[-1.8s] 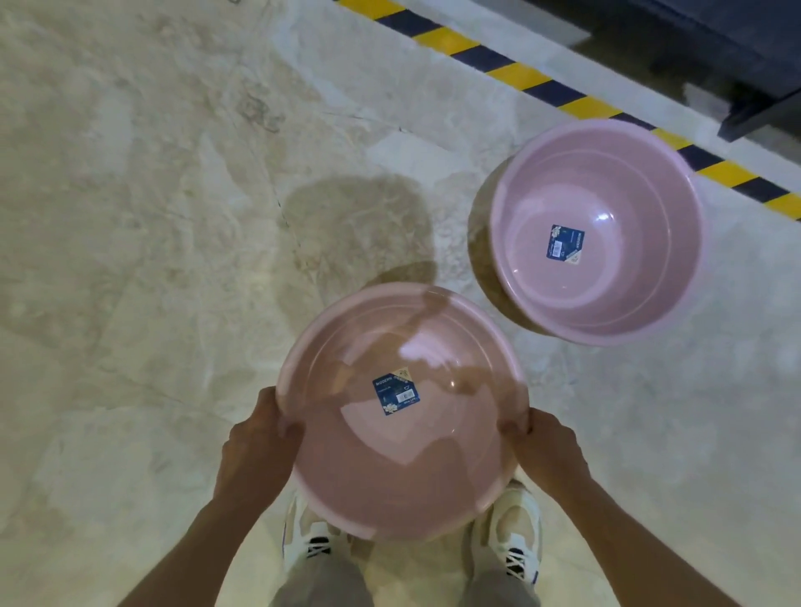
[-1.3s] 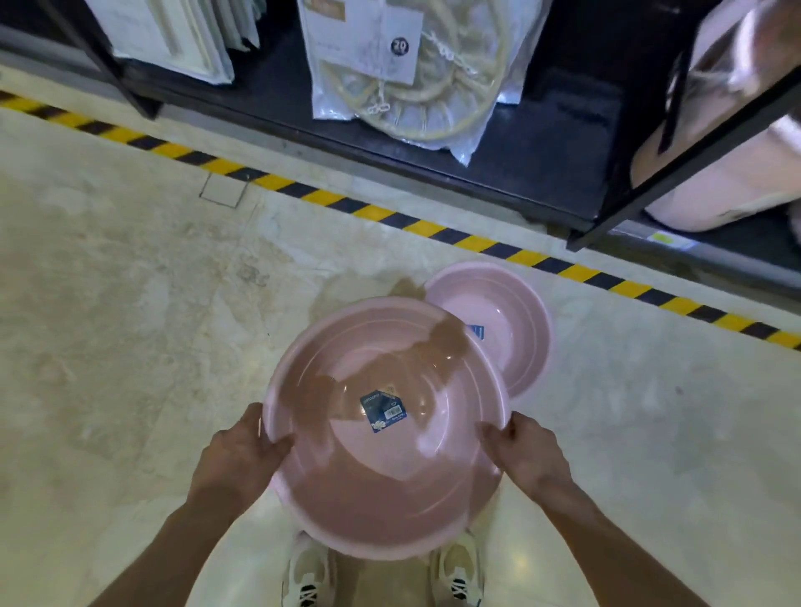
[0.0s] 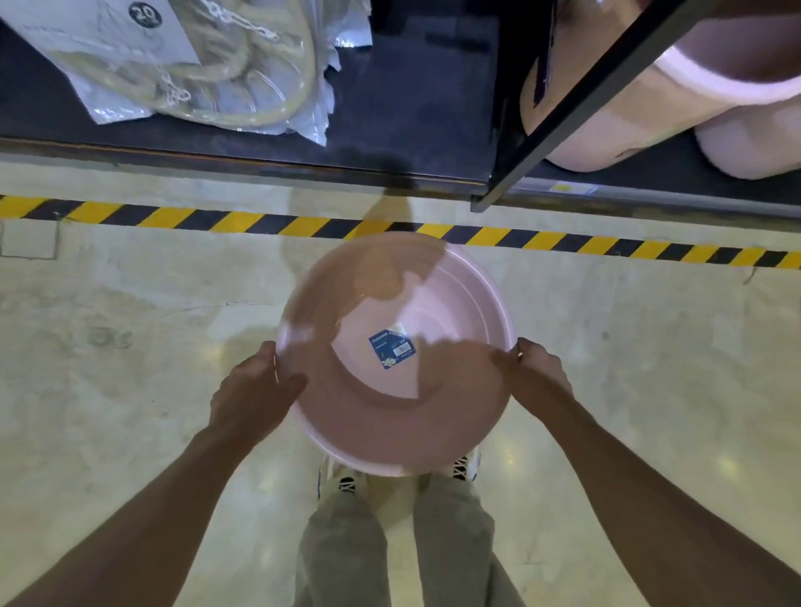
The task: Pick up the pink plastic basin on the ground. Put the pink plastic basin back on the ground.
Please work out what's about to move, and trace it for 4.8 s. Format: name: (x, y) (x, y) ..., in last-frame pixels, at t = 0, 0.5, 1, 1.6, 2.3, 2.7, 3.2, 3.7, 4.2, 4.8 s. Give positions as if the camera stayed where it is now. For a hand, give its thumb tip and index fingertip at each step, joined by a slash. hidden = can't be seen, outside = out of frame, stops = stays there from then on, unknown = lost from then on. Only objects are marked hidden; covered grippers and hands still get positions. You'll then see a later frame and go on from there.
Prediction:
pink plastic basin: (396, 353) (399, 342) (388, 344) (483, 319) hidden hidden hidden hidden hidden outside
left hand: (300, 374)/(280, 362) (322, 364)/(302, 349) (316, 367)/(300, 360) (384, 320)/(347, 330) unknown
right hand: (497, 351)/(509, 369) (475, 338)/(486, 342) (457, 355)/(468, 348) (583, 332)/(605, 340) unknown

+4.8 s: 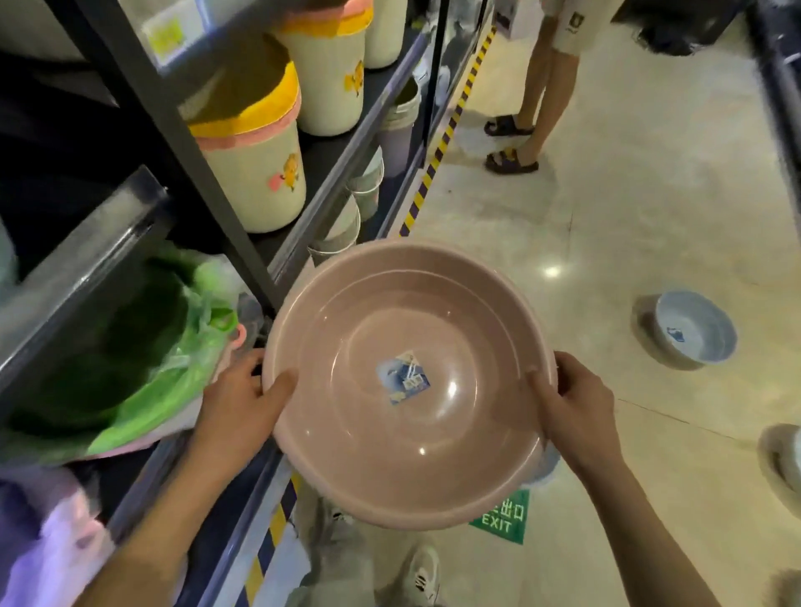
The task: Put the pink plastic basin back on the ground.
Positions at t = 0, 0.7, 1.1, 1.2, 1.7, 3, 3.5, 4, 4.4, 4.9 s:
pink plastic basin: (409, 383) (378, 408) (368, 421) (368, 421) (371, 426) (450, 356) (455, 364) (445, 368) (445, 367) (445, 360)
left hand: (294, 368)/(292, 358) (328, 411)/(317, 408) (325, 429)/(313, 427) (325, 431)/(313, 429) (329, 438)/(319, 435) (403, 347)/(399, 342) (414, 346)/(410, 341) (406, 352)/(404, 349) (408, 354)/(403, 348) (462, 374)/(465, 363)
right hand: (532, 368)/(523, 361) (428, 402)/(429, 400) (412, 417)/(413, 412) (411, 417)/(412, 412) (413, 420)/(418, 416) (505, 358)/(508, 359) (500, 371)/(502, 376) (487, 377)/(490, 381) (486, 376)/(490, 381) (534, 414)/(544, 420)

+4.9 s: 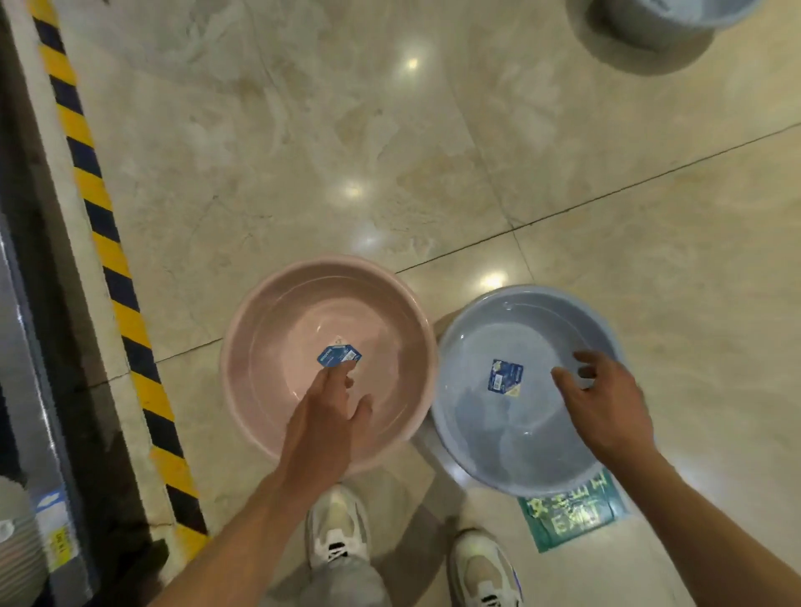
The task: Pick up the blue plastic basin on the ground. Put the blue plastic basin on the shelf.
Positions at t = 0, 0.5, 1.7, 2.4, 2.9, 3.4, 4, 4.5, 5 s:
blue plastic basin: (528, 389) (519, 386) (794, 343) outside outside outside outside outside outside
left hand: (368, 399)/(358, 366) (471, 338)/(448, 332) (748, 234)/(699, 224) unknown
right hand: (555, 367)/(574, 355) (626, 431)/(644, 431) outside unknown

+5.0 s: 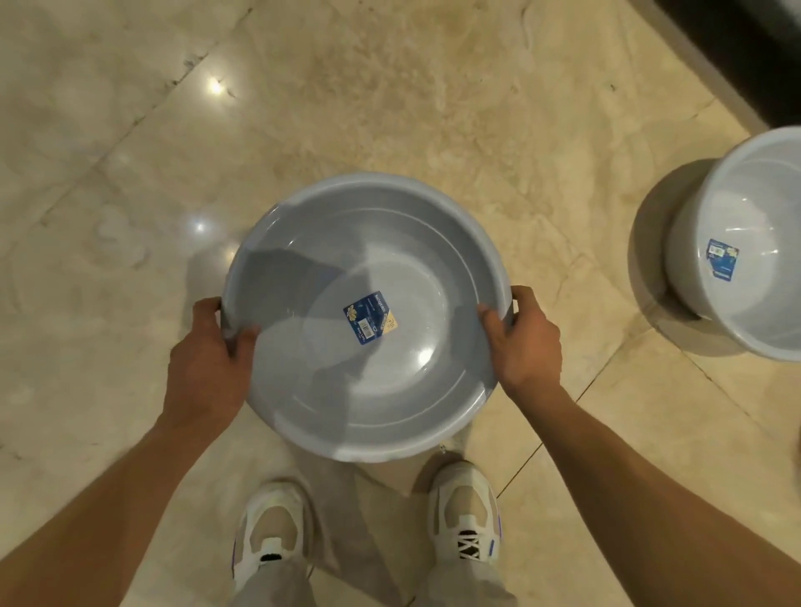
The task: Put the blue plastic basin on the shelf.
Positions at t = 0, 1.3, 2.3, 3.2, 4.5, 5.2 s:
blue plastic basin: (367, 317) hidden hidden outside outside outside

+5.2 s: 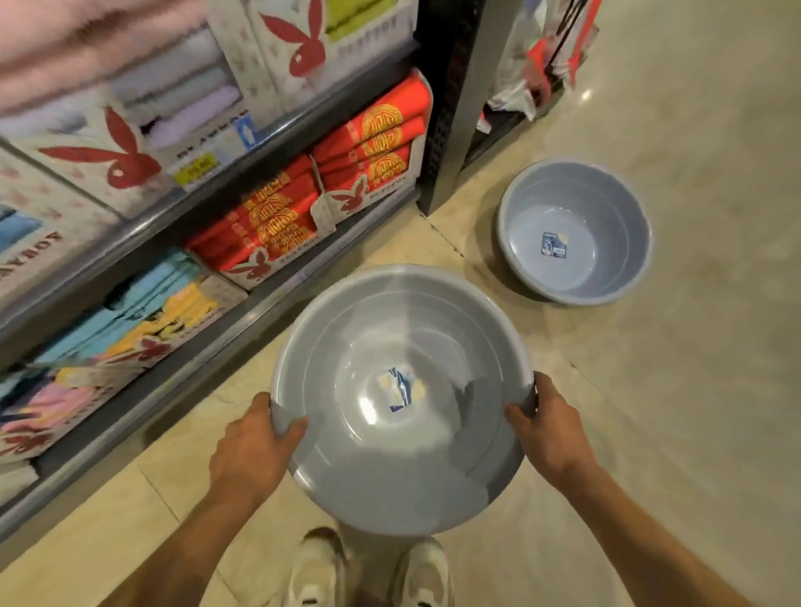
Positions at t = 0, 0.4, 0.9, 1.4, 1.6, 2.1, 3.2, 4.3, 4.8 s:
blue plastic basin: (402, 399) (413, 385) (407, 381) (458, 310) (545, 246) (617, 210) (589, 220) hidden hidden
left hand: (307, 414)/(283, 412) (332, 388)/(314, 382) (336, 380)/(324, 371) (364, 292)/(355, 280) (447, 215)/(438, 198) (541, 182)/(530, 170) (522, 193)/(518, 181) unknown
right hand: (508, 406)/(515, 379) (501, 397)/(505, 384) (488, 403)/(494, 390) (569, 346)/(575, 335) (663, 296)/(667, 287) (695, 250)/(700, 241) (656, 256)/(661, 240) unknown

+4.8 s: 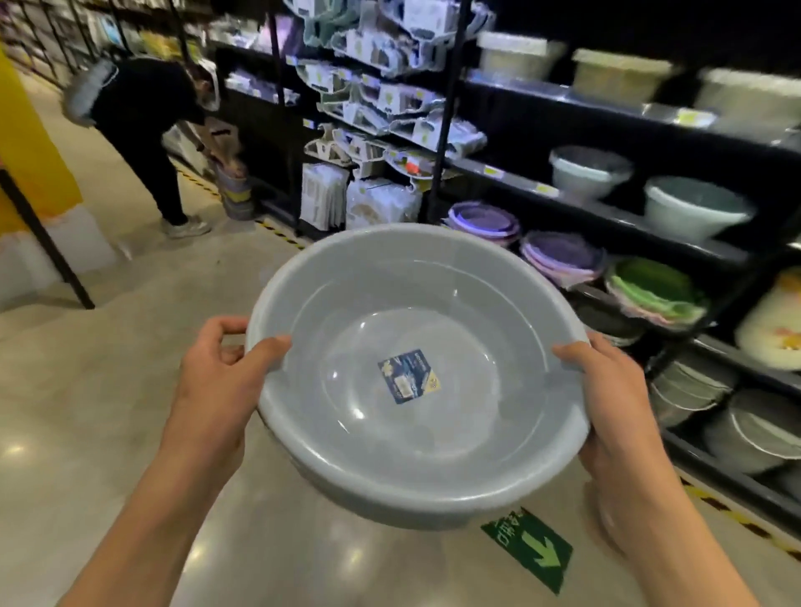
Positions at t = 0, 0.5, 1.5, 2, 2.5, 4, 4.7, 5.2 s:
blue plastic basin: (418, 372) (713, 366) outside (782, 441) (685, 492) (651, 518) (675, 496) (773, 394)
left hand: (287, 333)/(268, 325) (591, 289)/(574, 280) outside/(798, 304) (728, 401)/(720, 391) (645, 457)/(642, 448) (618, 492)/(614, 477) (639, 471)/(632, 462) (728, 367)/(719, 362)
right hand: (550, 353)/(543, 325) outside outside outside (731, 536)/(746, 542) (684, 559)/(699, 565) (698, 541)/(706, 538) outside

